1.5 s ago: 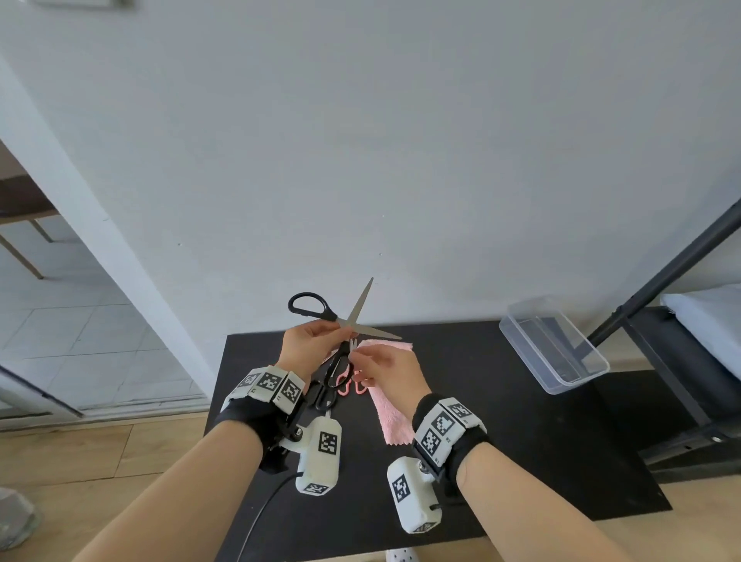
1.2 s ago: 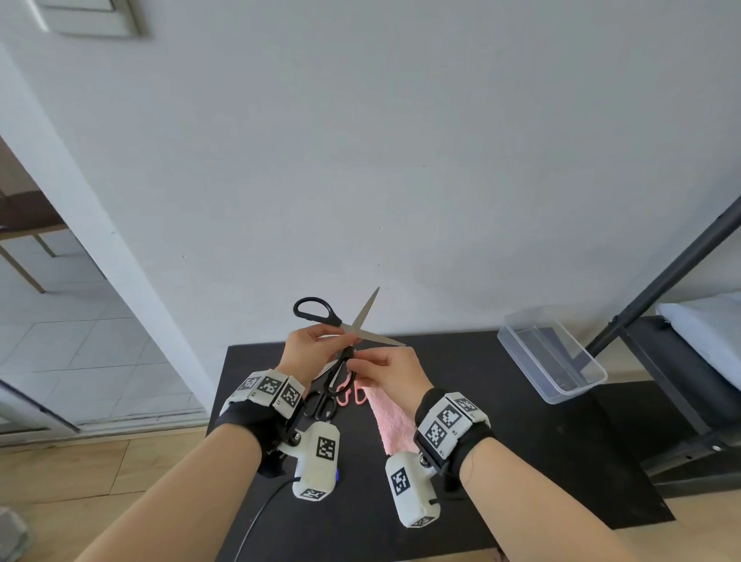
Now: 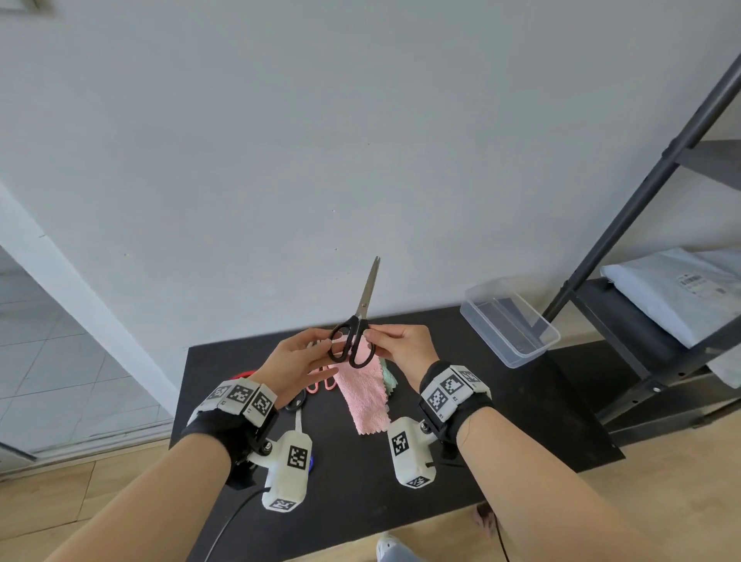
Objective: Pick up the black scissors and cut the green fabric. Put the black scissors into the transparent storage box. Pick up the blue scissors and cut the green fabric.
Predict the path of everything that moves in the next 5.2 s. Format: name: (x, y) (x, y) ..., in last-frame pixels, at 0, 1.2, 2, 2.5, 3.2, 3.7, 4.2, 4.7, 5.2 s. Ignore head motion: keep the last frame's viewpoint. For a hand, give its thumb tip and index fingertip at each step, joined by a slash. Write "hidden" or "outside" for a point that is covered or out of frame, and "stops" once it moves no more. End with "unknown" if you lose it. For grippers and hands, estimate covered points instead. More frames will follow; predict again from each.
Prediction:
black-handled scissors: (359, 322) (512, 315) (510, 331) (510, 330) (506, 334) stops
blue-handled scissors: (300, 440) (300, 440) (300, 440) (300, 440) (300, 440) (300, 440) (298, 445) (302, 459) (300, 437)
left hand: (331, 344)/(341, 339) (460, 328)/(460, 328) (477, 346)/(477, 344) (461, 344)/(460, 345) (341, 381)/(341, 381) (260, 447)/(264, 446) (276, 465)/(282, 458) (288, 475)/(294, 462) (297, 459)/(295, 433)
right hand: (368, 336)/(365, 327) (514, 325)/(513, 324) (513, 341)/(523, 334) (510, 333)/(518, 333) (395, 365)/(399, 365) (317, 433)/(323, 427) (295, 453)/(307, 442) (301, 461)/(309, 452) (300, 448)/(301, 433)

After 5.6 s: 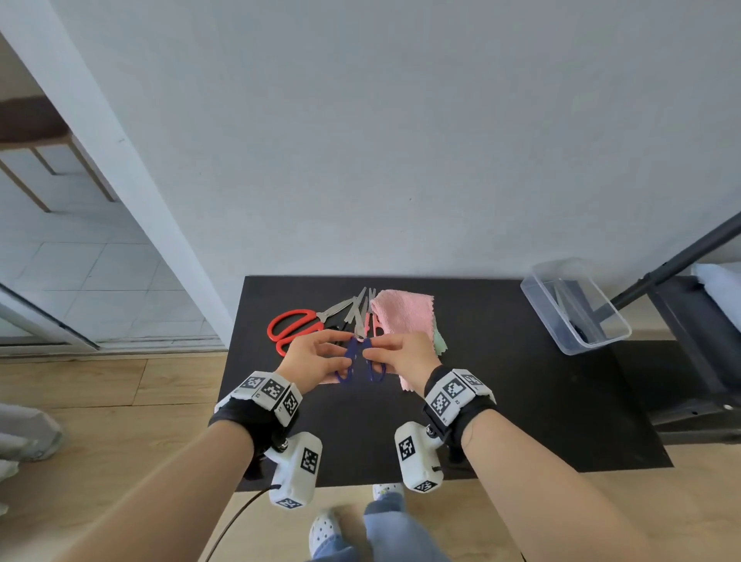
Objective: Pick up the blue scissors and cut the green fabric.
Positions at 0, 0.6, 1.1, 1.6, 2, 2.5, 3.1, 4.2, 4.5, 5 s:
blue-handled scissors: (360, 343) (384, 294) (387, 287) (385, 300) (375, 331) (376, 356) (380, 326) (384, 289) (384, 287) (373, 281)
left hand: (348, 364)/(354, 340) (352, 300)/(358, 297) (380, 297)/(380, 295) (385, 297)/(384, 298) (375, 328)/(378, 328) (379, 356)/(378, 354) (386, 325)/(383, 328) (388, 292)/(385, 290) (384, 288)/(382, 286) (373, 282)/(371, 282)
right hand: (366, 357)/(364, 347) (399, 313)/(393, 304) (399, 302)/(394, 295) (403, 323)/(398, 317) (434, 369)/(437, 369) (418, 383)/(430, 388) (419, 320)/(416, 319) (390, 294)/(388, 293) (394, 292)/(393, 291) (417, 297)/(415, 291)

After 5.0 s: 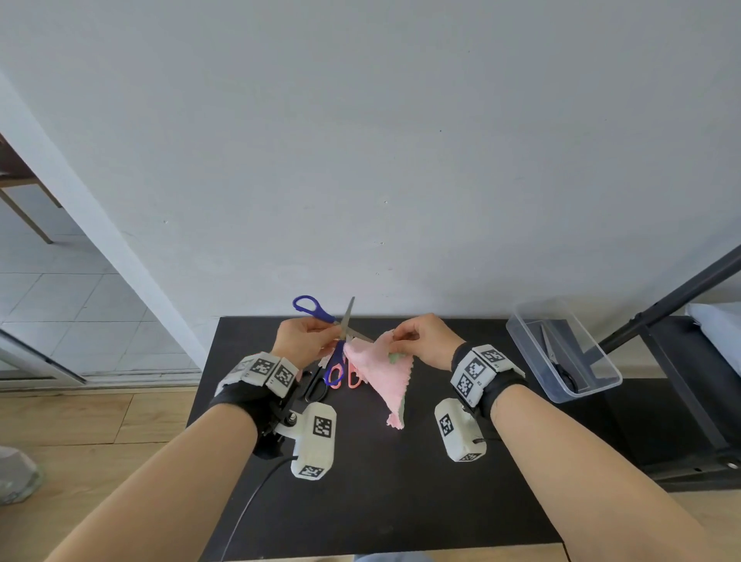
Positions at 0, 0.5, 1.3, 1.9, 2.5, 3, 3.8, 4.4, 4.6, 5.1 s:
blue-handled scissors: (340, 329) (352, 335) (353, 334) (329, 327) (354, 344) (359, 346) (344, 338) (355, 334) (354, 334) (360, 332)
pink and green fabric: (384, 369) (382, 363) (380, 364) (388, 362) (382, 366) (369, 379) (388, 362) (375, 366) (374, 365) (373, 358)
left hand: (340, 331)/(339, 330) (355, 337)/(352, 338) (353, 335)/(351, 333) (332, 328)/(332, 327) (357, 348)/(356, 347) (361, 350)/(363, 345) (345, 340)/(345, 336) (358, 339)/(358, 335) stops
right hand: (386, 346)/(386, 338) (376, 330)/(368, 332) (364, 337)/(366, 344) (399, 337)/(398, 339) (366, 345)/(362, 341) (362, 349)/(368, 347) (391, 320)/(390, 324) (361, 337)/(358, 328) (363, 331)/(358, 328) (371, 319)/(369, 323)

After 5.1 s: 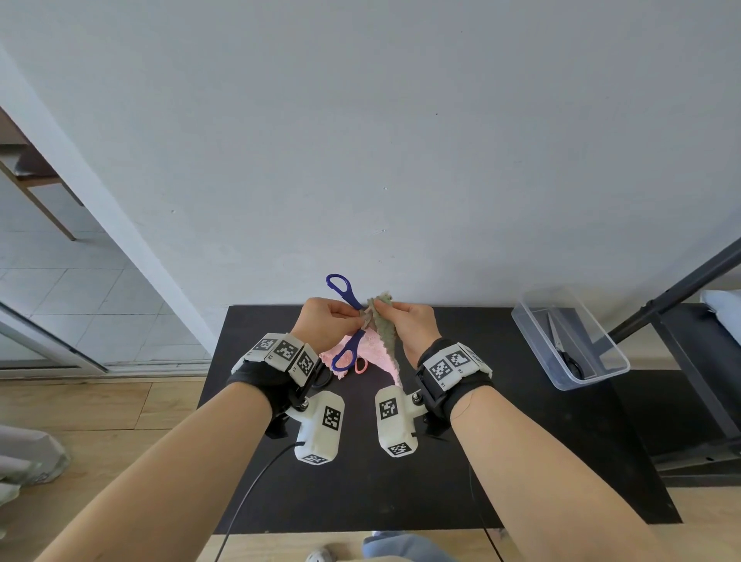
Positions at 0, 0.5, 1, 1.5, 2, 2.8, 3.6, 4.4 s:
blue-handled scissors: (361, 316) (357, 314) (353, 314) (352, 316) (347, 309) (339, 309) (334, 309) (349, 311)
left hand: (359, 321)/(360, 319) (356, 318)/(357, 313) (354, 318)/(353, 318) (352, 319)/(352, 317) (348, 310)/(348, 305) (338, 308)/(336, 305) (335, 319)/(336, 317) (348, 308)/(344, 322)
right hand: (372, 304)/(371, 308) (361, 312)/(360, 310) (364, 303)/(362, 307) (379, 294)/(382, 302) (359, 307)/(357, 308) (363, 319)/(363, 319) (384, 306)/(383, 305) (356, 303)/(353, 302)

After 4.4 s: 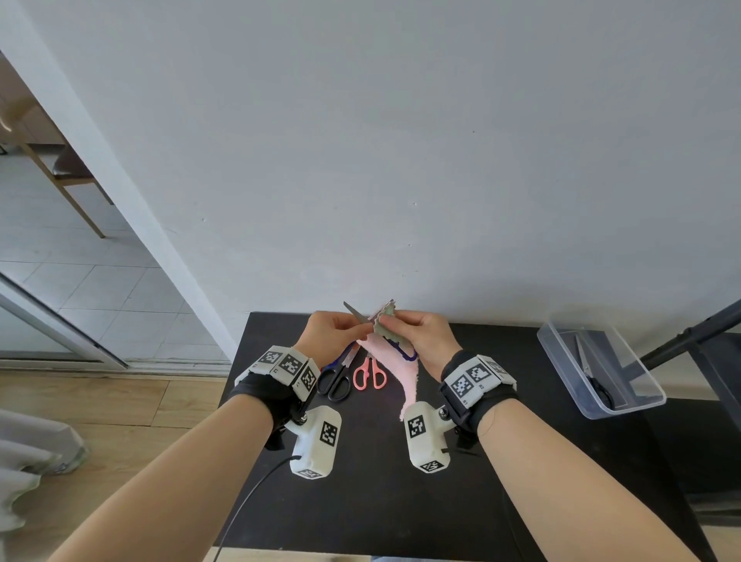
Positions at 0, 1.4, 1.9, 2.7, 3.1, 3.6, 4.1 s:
blue-handled scissors: (372, 327) (379, 327) (380, 327) (378, 348) (381, 348) (379, 328) (372, 327)
pink and green fabric: (394, 356) (394, 358) (387, 358) (403, 329) (393, 362) (398, 359) (389, 359)
left hand: (371, 324)/(367, 338) (378, 323)/(373, 332) (373, 324)/(371, 329) (377, 343)/(374, 346) (378, 345)/(359, 329) (370, 321)/(365, 318) (375, 334)/(377, 332)
right hand: (380, 319)/(376, 318) (383, 319)/(376, 320) (384, 318)/(378, 322) (390, 312)/(386, 311) (375, 336)/(373, 331) (386, 322)/(386, 323) (378, 323)/(375, 326)

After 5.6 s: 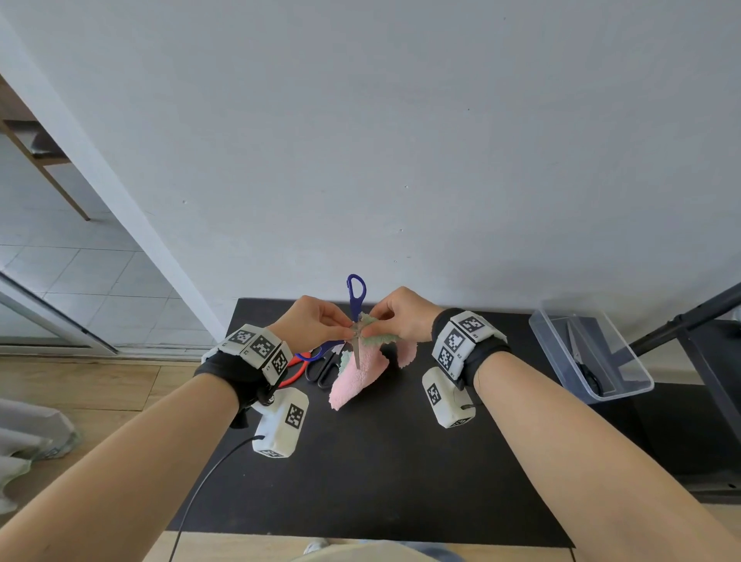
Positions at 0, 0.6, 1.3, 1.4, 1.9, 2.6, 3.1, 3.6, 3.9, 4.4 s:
blue-handled scissors: (354, 323) (322, 317) (346, 311) (345, 311) (339, 315) (320, 313) (315, 324) (337, 336) (352, 357) (367, 370)
pink and green fabric: (367, 360) (386, 339) (356, 354) (356, 354) (357, 358) (357, 368) (363, 402) stops
left hand: (352, 333)/(351, 331) (325, 318)/(323, 316) (349, 313)/(345, 311) (347, 313)/(344, 310) (337, 317)/(336, 312) (321, 316)/(316, 308) (278, 289)/(304, 314) (301, 309)/(327, 327) (322, 368)/(340, 358) (360, 393)/(368, 377)
right hand: (361, 332)/(362, 331) (389, 305)/(391, 309) (352, 318)/(350, 315) (352, 318)/(351, 317) (357, 325)/(358, 326) (375, 351)/(380, 341) (376, 353)/(381, 343) (340, 385)/(336, 375) (353, 399)/(348, 393) (365, 390)/(365, 372)

